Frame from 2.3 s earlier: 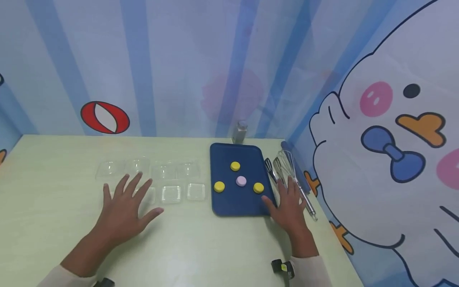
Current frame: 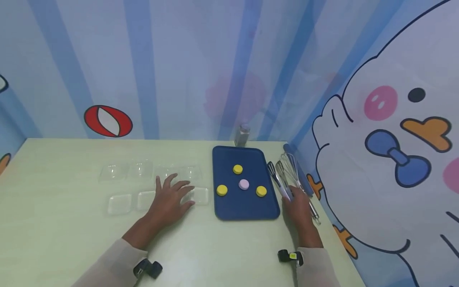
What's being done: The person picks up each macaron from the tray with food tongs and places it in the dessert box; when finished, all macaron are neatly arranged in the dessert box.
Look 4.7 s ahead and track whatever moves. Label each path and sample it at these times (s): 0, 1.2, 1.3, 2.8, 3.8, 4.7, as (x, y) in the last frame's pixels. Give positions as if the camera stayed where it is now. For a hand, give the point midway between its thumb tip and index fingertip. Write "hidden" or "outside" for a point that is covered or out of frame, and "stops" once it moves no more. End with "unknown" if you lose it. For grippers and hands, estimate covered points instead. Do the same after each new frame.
metal food tongs: (282, 183) (268, 181) (266, 180) (253, 178) (253, 178) (239, 183)
yellow macaron: (238, 169) (238, 169) (238, 169) (238, 169) (241, 168) (223, 173)
right hand: (282, 188) (270, 186) (267, 185) (256, 184) (256, 183) (247, 187)

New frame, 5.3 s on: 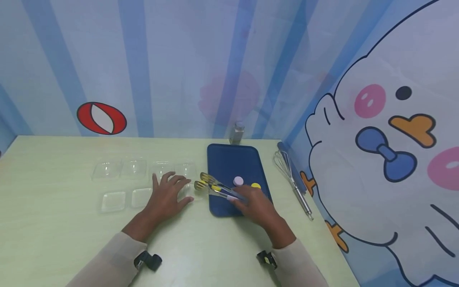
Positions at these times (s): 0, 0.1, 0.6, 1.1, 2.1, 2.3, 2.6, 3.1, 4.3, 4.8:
metal food tongs: (220, 189) (218, 190) (213, 191) (213, 190) (229, 184) (234, 184) (235, 189) stops
yellow macaron: (202, 183) (200, 184) (196, 188) stops
left hand: (194, 185) (194, 186) (194, 185) (192, 186) (194, 187) (194, 187) (192, 187) (175, 187) (168, 190) (168, 190)
right hand: (231, 192) (230, 192) (224, 192) (224, 192) (239, 189) (244, 188) stops

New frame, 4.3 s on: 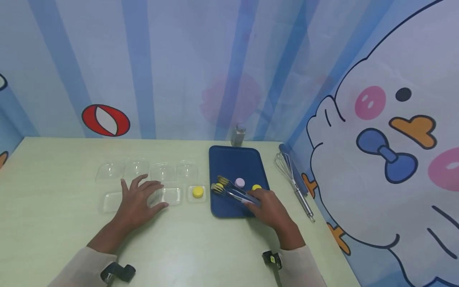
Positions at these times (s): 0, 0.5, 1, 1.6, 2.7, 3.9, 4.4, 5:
metal food tongs: (237, 191) (238, 189) (230, 186) (212, 186) (190, 193) (193, 190) (199, 190) (214, 188)
yellow macaron: (219, 187) (220, 184) (213, 181) (194, 182) (173, 191) (170, 195) stops
left hand: (170, 191) (170, 190) (171, 190) (172, 190) (172, 189) (172, 188) (167, 188) (151, 190)
right hand: (244, 195) (245, 193) (240, 190) (224, 189) (205, 193) (207, 191) (211, 192) (225, 192)

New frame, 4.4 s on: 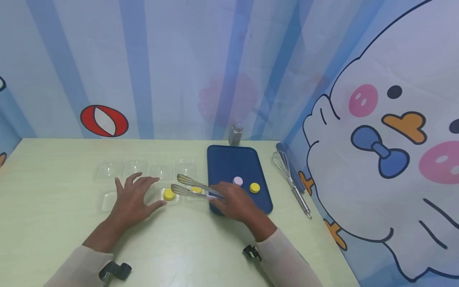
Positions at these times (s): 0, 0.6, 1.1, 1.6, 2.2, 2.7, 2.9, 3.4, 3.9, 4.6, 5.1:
metal food tongs: (198, 189) (212, 186) (228, 184) (249, 182) (270, 189) (272, 192) (272, 192) (272, 192) (269, 188) (244, 175) (214, 175)
yellow macaron: (255, 187) (255, 187) (255, 187) (255, 187) (255, 187) (255, 187) (256, 187) (257, 186) (253, 180) (228, 168) (198, 171)
left hand: (166, 187) (150, 190) stops
right hand: (210, 190) (223, 190) (237, 188) (256, 187) (273, 192) (275, 196) (275, 197) (274, 196) (273, 191) (252, 180) (225, 180)

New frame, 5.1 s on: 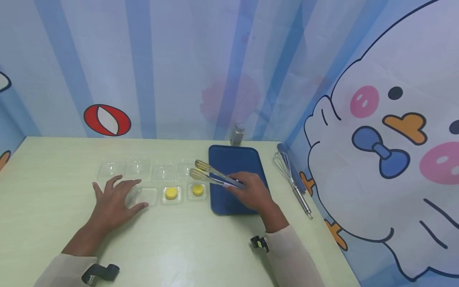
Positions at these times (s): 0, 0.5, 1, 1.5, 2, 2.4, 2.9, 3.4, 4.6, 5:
metal food tongs: (216, 175) (196, 179) (181, 182) (168, 186) (163, 190) (162, 191) (161, 192) (164, 189) (212, 184) (234, 181)
yellow macaron: (199, 171) (180, 176) (166, 180) (152, 186) (147, 190) (146, 192) stops
left hand: (150, 189) (150, 189) (149, 189) (149, 188) (149, 187) (148, 187) (148, 187) (148, 187) (121, 192) (121, 193)
right hand: (226, 179) (210, 182) (198, 183) (186, 186) (181, 188) (179, 190) (178, 190) (181, 188) (221, 187) (240, 185)

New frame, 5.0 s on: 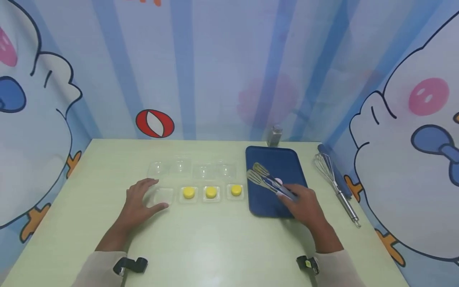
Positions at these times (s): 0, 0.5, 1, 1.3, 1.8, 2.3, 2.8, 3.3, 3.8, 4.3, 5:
metal food tongs: (271, 182) (289, 180) (296, 186) (297, 187) (296, 191) (295, 190) (293, 185) (284, 178) (261, 172) (240, 173) (213, 177)
light purple macaron: (278, 182) (278, 182) (278, 182) (278, 182) (278, 183) (280, 181) (278, 177) (268, 169) (247, 165) (224, 167) (198, 174)
right hand: (277, 186) (291, 186) (296, 191) (296, 192) (299, 193) (298, 192) (296, 189) (288, 182) (269, 175) (249, 177) (224, 179)

